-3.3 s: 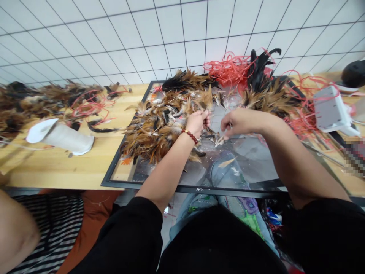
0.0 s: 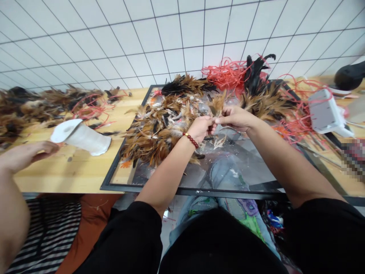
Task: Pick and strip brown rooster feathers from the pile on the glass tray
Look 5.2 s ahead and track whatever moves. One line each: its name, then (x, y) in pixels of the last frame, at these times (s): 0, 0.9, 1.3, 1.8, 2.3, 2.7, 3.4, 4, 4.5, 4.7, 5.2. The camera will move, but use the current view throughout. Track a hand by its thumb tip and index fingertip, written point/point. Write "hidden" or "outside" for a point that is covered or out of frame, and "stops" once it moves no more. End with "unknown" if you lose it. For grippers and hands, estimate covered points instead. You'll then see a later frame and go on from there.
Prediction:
bunch of brown rooster feathers: (217, 107) (226, 108) (208, 120) (216, 128) (212, 127) (214, 128) (214, 121) (203, 116) (214, 126) stops
left hand: (218, 120)/(214, 123) (212, 108)/(217, 107) (205, 106)/(210, 108) (229, 114)/(226, 121) (220, 111)/(220, 119) (223, 111)/(221, 120) (218, 110)/(218, 115) (200, 105)/(203, 106) (222, 111)/(222, 117) (222, 112)/(222, 119) (225, 113)/(221, 121)
right hand: (216, 123)/(218, 120) (213, 106)/(217, 109) (219, 104)/(218, 106) (225, 114)/(222, 114) (227, 95)/(234, 102) (218, 112)/(217, 113) (218, 103)/(222, 108) (218, 113)/(226, 116) (218, 109)/(217, 109) (216, 110)/(220, 112) (216, 112)/(219, 115)

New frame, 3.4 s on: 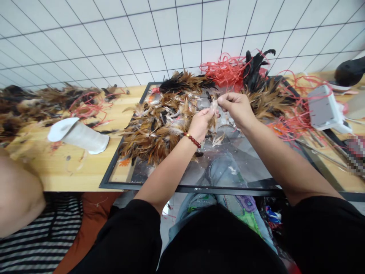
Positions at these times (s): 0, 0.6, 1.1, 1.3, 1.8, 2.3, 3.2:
bunch of brown rooster feathers: (212, 119) (200, 113) (212, 123) (212, 123) (212, 124) (213, 125) (212, 110)
left hand: (216, 107)/(216, 112) (198, 102)/(201, 103) (220, 108)/(220, 114) (220, 109)/(219, 116) (223, 110)/(219, 118) (221, 106)/(221, 115) (213, 103)/(217, 108)
right hand: (216, 99)/(220, 105) (216, 111)/(224, 113) (216, 105)/(215, 106) (213, 107)/(217, 109) (213, 109)/(217, 112) (216, 109)/(218, 112) (261, 138)/(269, 139)

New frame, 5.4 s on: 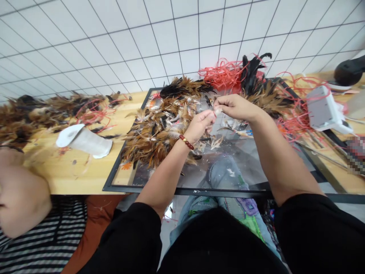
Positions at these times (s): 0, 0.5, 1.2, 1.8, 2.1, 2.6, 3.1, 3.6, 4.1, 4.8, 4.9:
bunch of brown rooster feathers: (210, 125) (209, 128) (199, 115) (200, 117) (202, 120) (206, 125) (206, 120) (204, 121) (205, 122) (202, 121) (202, 122)
left hand: (215, 112)/(212, 122) (216, 119)/(209, 128) (196, 99)/(203, 105) (198, 99)/(203, 105) (205, 107)/(207, 112) (211, 117)/(211, 123) (211, 107)/(210, 121) (208, 109)/(209, 116) (209, 109)/(207, 110) (202, 111)/(202, 112) (201, 112)/(202, 112)
right hand: (213, 109)/(217, 114) (212, 111)/(213, 115) (201, 118)/(205, 115) (200, 115)/(208, 115) (205, 110)/(212, 109) (205, 114)/(210, 113) (205, 107)/(208, 107) (208, 106)/(207, 104) (207, 110)/(205, 109) (208, 111)/(206, 113) (207, 112)/(206, 113)

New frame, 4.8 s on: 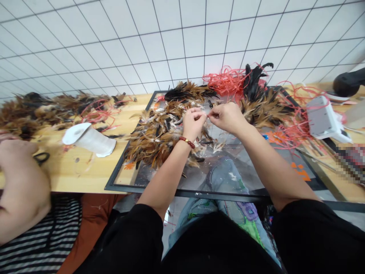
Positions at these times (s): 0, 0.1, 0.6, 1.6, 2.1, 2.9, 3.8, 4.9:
left hand: (205, 115)/(206, 117) (205, 116)/(206, 117) (197, 110)/(200, 110) (203, 111)/(205, 111) unknown
right hand: (211, 116)/(210, 117) (211, 116)/(209, 118) (197, 113)/(201, 122) (210, 110)/(211, 110) (212, 112)/(213, 112) (211, 115)/(212, 117) (211, 112)/(210, 116) (207, 115)/(204, 118)

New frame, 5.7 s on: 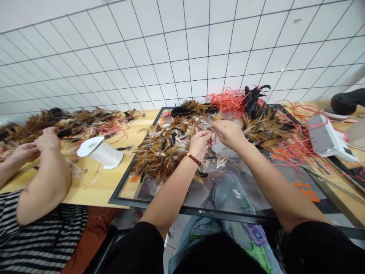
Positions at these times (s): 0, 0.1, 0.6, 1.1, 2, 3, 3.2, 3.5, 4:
bunch of brown rooster feathers: (217, 120) (219, 118) (206, 123) hidden hidden hidden hidden hidden hidden
small tuft of tan feathers: hidden hidden hidden hidden hidden (232, 151) (226, 152) (223, 154) (222, 150)
left hand: (214, 130)/(211, 133) (214, 130)/(213, 133) (214, 132)/(208, 134) (218, 134)/(214, 133) (220, 138)/(223, 137) (212, 135)/(213, 135) (216, 137)/(218, 138) (221, 139)/(222, 140) (220, 137)/(223, 139)

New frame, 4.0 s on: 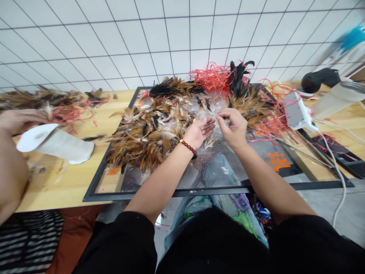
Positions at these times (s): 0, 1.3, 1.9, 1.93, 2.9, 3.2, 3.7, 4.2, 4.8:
small tuft of tan feathers: (209, 131) (199, 115) (199, 110) (199, 110) (205, 112) (214, 115) (215, 116) (205, 115) (206, 109)
left hand: (206, 118)/(209, 119) (202, 117)/(204, 120) (203, 117)/(205, 121) (204, 118)/(206, 121) (206, 122)/(208, 126) (215, 127)/(214, 132) (217, 127)/(216, 132) (208, 120)/(208, 122) (215, 119)/(214, 121)
right hand: (219, 116)/(218, 116) (211, 127)/(209, 129) (209, 132)/(207, 135) (210, 131)/(207, 133) (215, 118)/(216, 118) (212, 123)/(213, 127) stops

